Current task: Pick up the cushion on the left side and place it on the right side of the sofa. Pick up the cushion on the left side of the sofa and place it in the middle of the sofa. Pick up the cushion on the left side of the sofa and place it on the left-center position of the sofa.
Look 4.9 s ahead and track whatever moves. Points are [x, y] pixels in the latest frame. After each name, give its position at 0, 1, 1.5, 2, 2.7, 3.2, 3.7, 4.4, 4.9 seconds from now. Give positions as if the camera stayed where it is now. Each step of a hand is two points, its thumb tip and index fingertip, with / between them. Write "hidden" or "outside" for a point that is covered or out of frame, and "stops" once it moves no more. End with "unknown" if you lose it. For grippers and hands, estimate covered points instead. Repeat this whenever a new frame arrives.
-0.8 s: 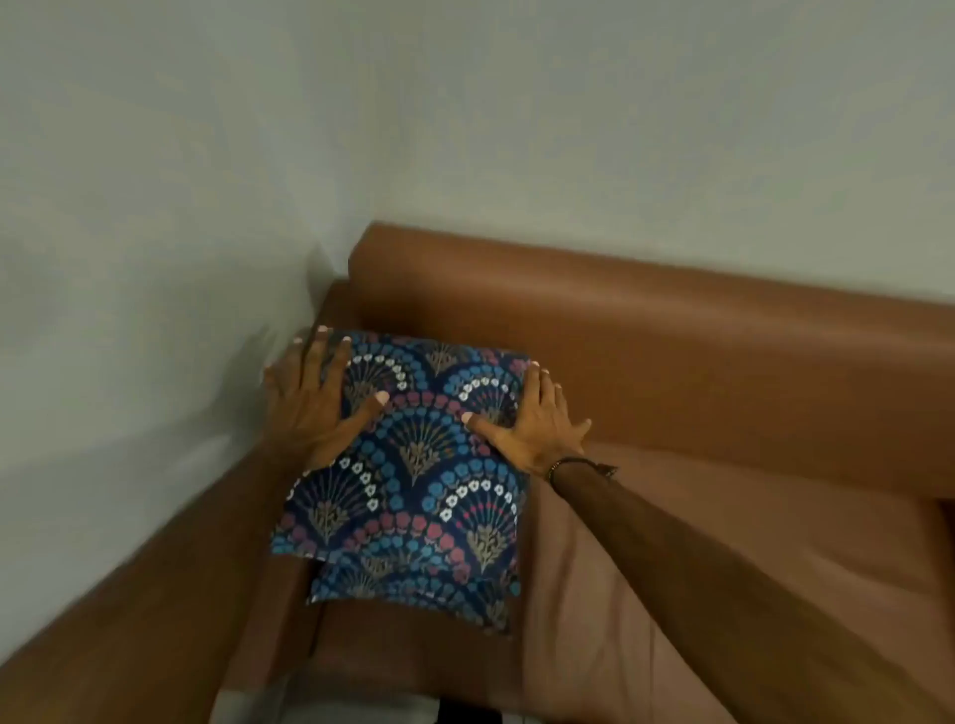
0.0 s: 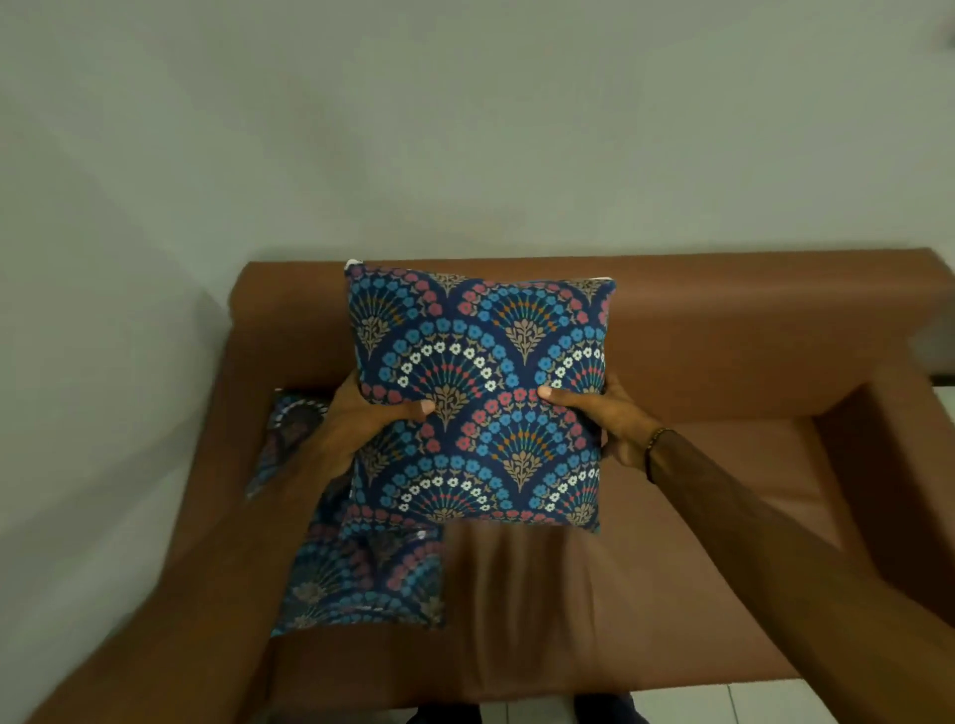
blue floral patterned cushion: [477, 399] [701, 407] [763, 421] stops
blue floral patterned cushion: [340, 522] [340, 522] [340, 522] [353, 506] [514, 416] [597, 407] [628, 415] stops
blue floral patterned cushion: hidden hidden hidden hidden [346, 524] [346, 524] [356, 530] [380, 415] [375, 418]
left hand: [438, 407]/[397, 367] [779, 438]/[730, 414] unknown
right hand: [543, 398]/[574, 376] [840, 424]/[852, 415] unknown

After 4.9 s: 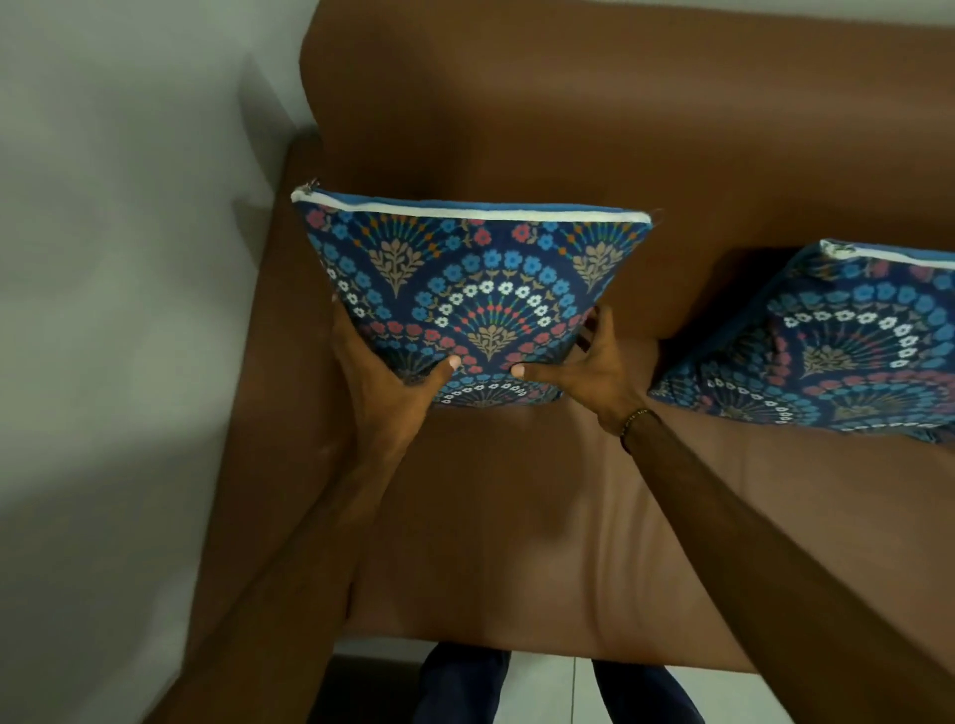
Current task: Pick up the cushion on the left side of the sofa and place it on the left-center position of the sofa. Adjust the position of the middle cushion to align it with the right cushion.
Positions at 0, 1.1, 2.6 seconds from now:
blue floral patterned cushion: [940, 436] [940, 436] outside
blue floral patterned cushion: [843, 343] [801, 326] outside
blue floral patterned cushion: [470, 299] [350, 319] [350, 319]
left hand: [460, 363]/[347, 305] [800, 375]/[730, 299] outside
right hand: [522, 374]/[573, 305] [942, 396]/outside outside

